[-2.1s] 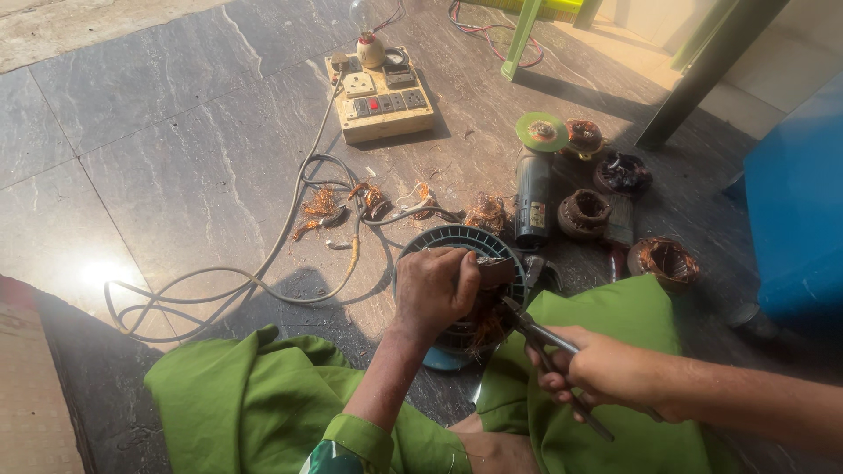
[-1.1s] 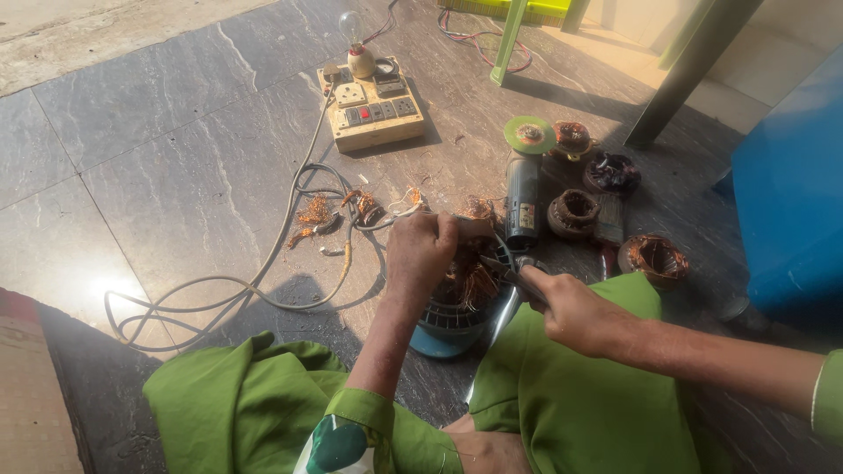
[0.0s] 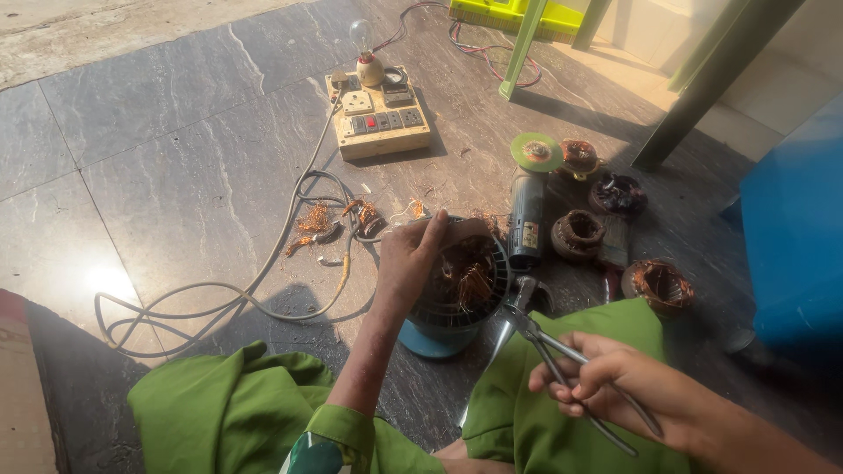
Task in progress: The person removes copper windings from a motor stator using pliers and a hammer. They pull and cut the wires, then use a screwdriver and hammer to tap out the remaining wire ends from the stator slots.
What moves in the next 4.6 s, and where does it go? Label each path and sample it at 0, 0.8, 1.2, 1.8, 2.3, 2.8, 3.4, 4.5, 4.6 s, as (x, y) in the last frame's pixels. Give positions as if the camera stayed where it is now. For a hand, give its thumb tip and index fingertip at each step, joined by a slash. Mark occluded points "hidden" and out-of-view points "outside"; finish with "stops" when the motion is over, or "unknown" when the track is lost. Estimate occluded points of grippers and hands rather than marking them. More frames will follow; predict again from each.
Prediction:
motor stator with cut windings: (454, 250) (459, 260) (463, 266) (463, 268) (463, 270) (475, 270) (477, 271) (447, 242) (445, 252)
metal cutting pliers: (551, 353) (495, 362) (501, 342) (512, 344) (523, 337) (530, 344) (530, 327) (496, 248) (501, 280)
round blue vented housing: (452, 290) (452, 300) (455, 299) (455, 305) (453, 303) (459, 303) (463, 305) (453, 299) (449, 303)
left hand: (443, 213)/(451, 225) (448, 233)/(452, 244) (459, 246)/(461, 265) (463, 244)/(465, 263) (459, 249)/(458, 277) (477, 250)/(470, 285) (468, 245)/(471, 282) (416, 211)/(431, 264) (422, 218)/(432, 260)
right hand: (579, 390)/(545, 354) (530, 401)/(497, 376) (550, 409)/(528, 372) (557, 391)/(514, 362) (556, 352)/(530, 341) (534, 377)/(519, 354) (512, 339)/(518, 352) (509, 248)/(494, 231) (520, 298)/(505, 255)

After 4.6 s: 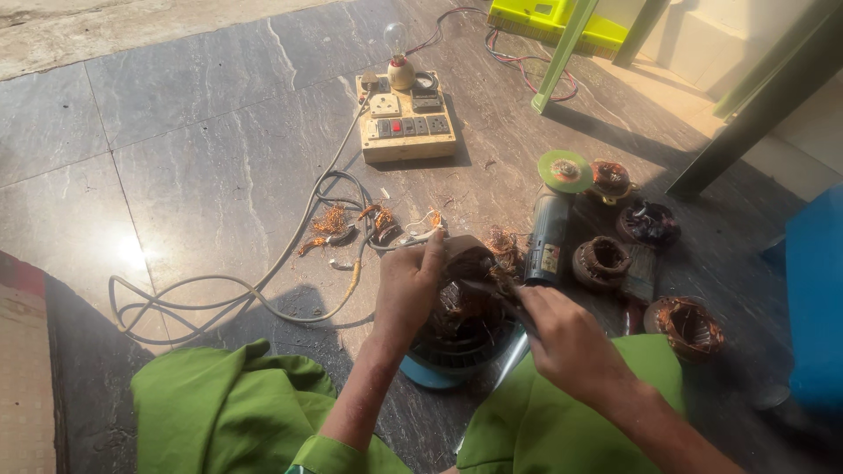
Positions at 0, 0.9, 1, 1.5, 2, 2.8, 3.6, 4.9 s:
motor stator with cut windings: (458, 270) (479, 300) (478, 302) (483, 308) (485, 305) (488, 301) (490, 282) (473, 318)
metal cutting pliers: (514, 305) (519, 406) (510, 397) (521, 398) (529, 389) (546, 338) (547, 306) (538, 437)
round blue vented housing: (457, 323) (470, 332) (469, 329) (469, 329) (469, 329) (470, 336) (476, 322) (467, 343)
left hand: (438, 234)/(444, 277) (460, 265)/(452, 289) (458, 263)/(447, 291) (478, 280)/(453, 303) (476, 265)/(473, 287) (477, 252)/(480, 287) (479, 230)/(471, 279) (459, 247)/(471, 282)
right hand: (532, 326)/(520, 280) (536, 448)/(514, 414) (531, 437)/(505, 407) (555, 417)/(509, 392) (534, 386)/(508, 389) (541, 390)/(559, 354) (562, 343)/(554, 311) outside/(517, 448)

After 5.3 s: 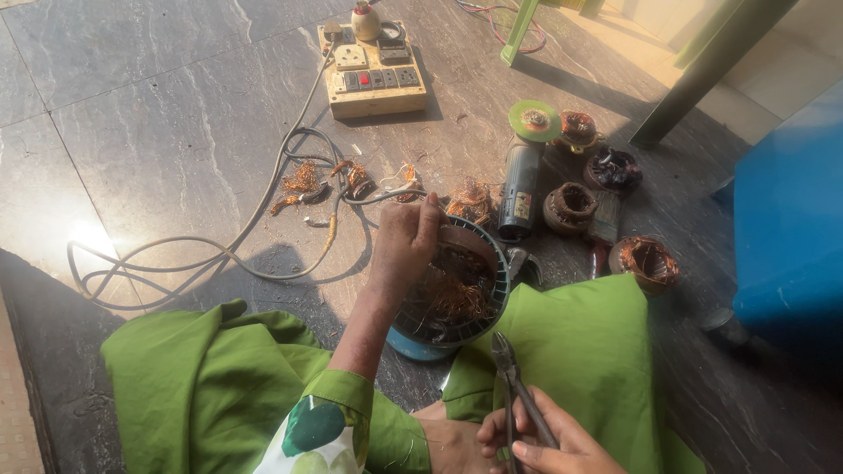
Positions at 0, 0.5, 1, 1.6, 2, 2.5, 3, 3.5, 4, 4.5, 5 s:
motor stator with cut windings: (452, 259) (455, 241) (444, 256) (438, 263) (440, 248) (437, 240) (435, 243) (429, 244) (421, 232) stops
metal cutting pliers: (515, 388) (574, 284) (534, 234) (507, 245) (494, 227) (508, 226) (572, 228) (581, 272) (565, 255) (562, 277) (562, 277)
steel claw hammer: (514, 270) (514, 270) (514, 270) (514, 270) (514, 270) (514, 270) (514, 270) (514, 270) (514, 270) (513, 287) (509, 289)
round blue vented housing: (445, 286) (446, 289) (438, 278) (437, 277) (438, 264) (436, 257) (435, 261) (432, 260) (425, 251) stops
left hand: (434, 193)/(448, 225) (408, 177)/(436, 213) (460, 275)/(440, 285) (423, 245)/(420, 220) (416, 233)/(408, 206) (411, 237)/(392, 189) (403, 241)/(395, 196) (396, 241)/(397, 198) (392, 228)/(398, 187) stops
right hand: (520, 442)/(516, 417) (559, 312)/(546, 295) (508, 271)/(511, 262) (473, 286)/(490, 277) (476, 257)/(483, 249) (488, 253)/(490, 242) (565, 231)/(551, 247) (551, 261)/(568, 262) (520, 264)/(559, 237) (479, 294)/(503, 276) (471, 280)/(489, 264)

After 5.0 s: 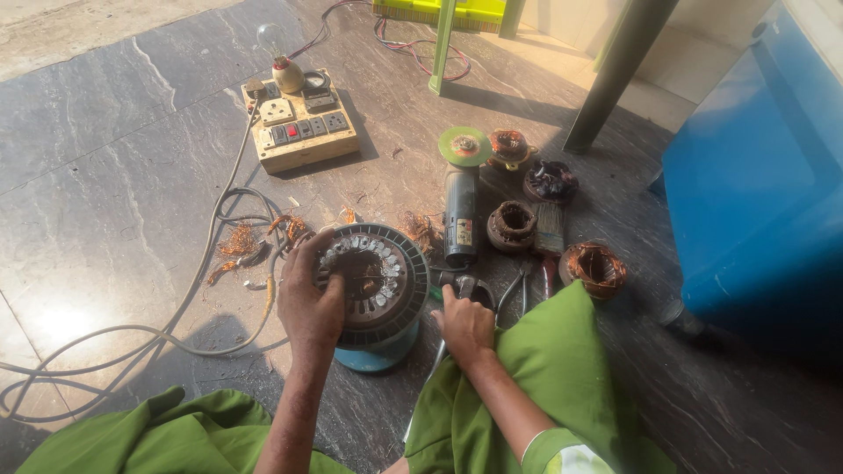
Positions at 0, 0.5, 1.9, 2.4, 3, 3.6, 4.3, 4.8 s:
motor stator with cut windings: (360, 276) (359, 276) (357, 276) (352, 275) (355, 276) (343, 281) stops
green-handled screwdriver: (436, 292) (443, 297) (412, 224) (398, 235) (399, 239) (391, 225) (386, 222) (406, 224)
steel claw hammer: (452, 321) (443, 323) (443, 323) (443, 323) (443, 323) (443, 323) (457, 321) (477, 314)
round blue vented housing: (367, 296) (367, 295) (352, 296) stops
left hand: (331, 277)/(328, 237) (334, 279)/(333, 239) (409, 312)/(400, 266) (410, 309)/(402, 284) (409, 308)/(401, 285) (399, 279)/(398, 242) (395, 269)/(397, 253) (404, 269)/(407, 252)
right hand: (429, 311)/(445, 291) (439, 304)/(455, 292) (420, 210)/(411, 175) (421, 216)/(400, 196) (426, 218)/(407, 204) (412, 197)/(393, 192) (455, 305)/(471, 304) (460, 288)/(464, 288)

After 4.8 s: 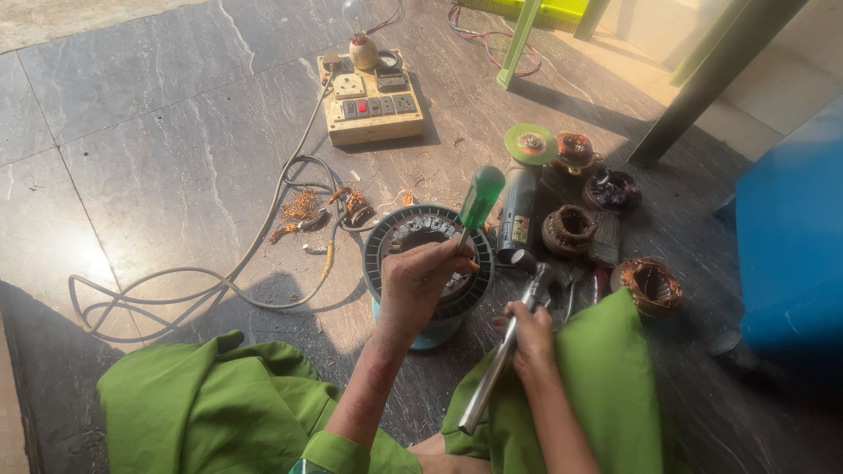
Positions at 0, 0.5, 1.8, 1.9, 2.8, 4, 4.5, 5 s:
green-handled screwdriver: (474, 215) (480, 217) (481, 218) (484, 221) (496, 220) (492, 230) (441, 213) (461, 220)
steel claw hammer: (523, 313) (689, 170) (611, 161) (678, 101) outside (604, 170) (531, 173) (584, 100)
left hand: (465, 259)/(470, 243) (463, 257)/(473, 241) (469, 260)/(477, 244) (470, 257)/(479, 244) (480, 260)/(490, 247) (481, 271)/(493, 252) (440, 254)/(447, 240) (449, 266)/(461, 246)
right hand: (508, 286)/(511, 286) (666, 231)/(671, 165) (614, 180)/(620, 122) (670, 149)/(668, 101) (705, 191)/(706, 133) (615, 231)/(616, 182) (546, 229)/(540, 143) (590, 167)/(566, 83)

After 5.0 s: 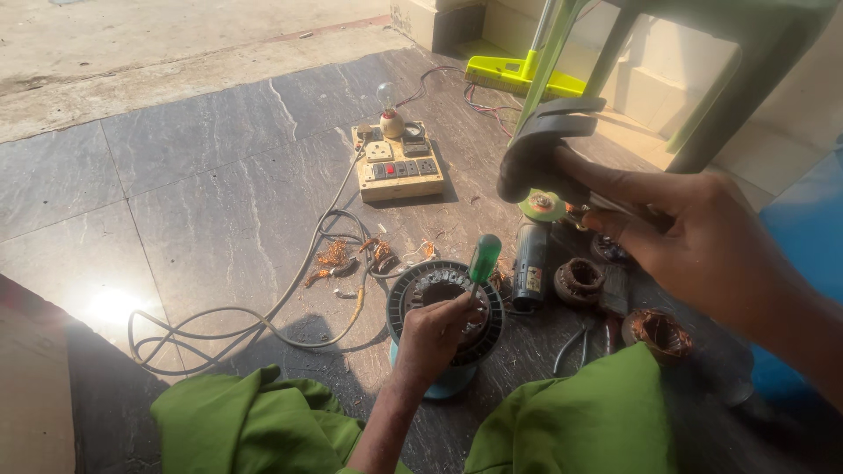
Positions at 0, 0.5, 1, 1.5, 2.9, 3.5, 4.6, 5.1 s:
motor stator with cut windings: (445, 305) (445, 305) (445, 305) (445, 305) (441, 310) (428, 304) (429, 311) (436, 313)
green-handled screwdriver: (479, 271) (485, 271) (485, 274) (482, 273) (479, 266) (436, 253) (450, 299) (444, 291)
steel claw hammer: (580, 178) (612, 166) (750, 113) (557, 235) (512, 281) (515, 282) (461, 353) (461, 353)
round blue vented housing: (444, 327) (444, 327) (444, 327) (444, 327) (442, 326) (426, 326) stops
left hand: (469, 313)/(479, 294) (469, 319)/(483, 291) (470, 319)/(483, 295) (467, 319)/(479, 294) (484, 266)/(491, 273) (427, 251)/(445, 261) (438, 273)/(426, 260) (454, 278)/(440, 259)
right hand: (589, 228)/(566, 164) (635, 223)/(627, 160) (640, 232)/(623, 179) (595, 232)/(587, 152) (506, 321)/(497, 278) (502, 300)/(501, 255) (453, 254)/(466, 300) (441, 203)/(462, 250)

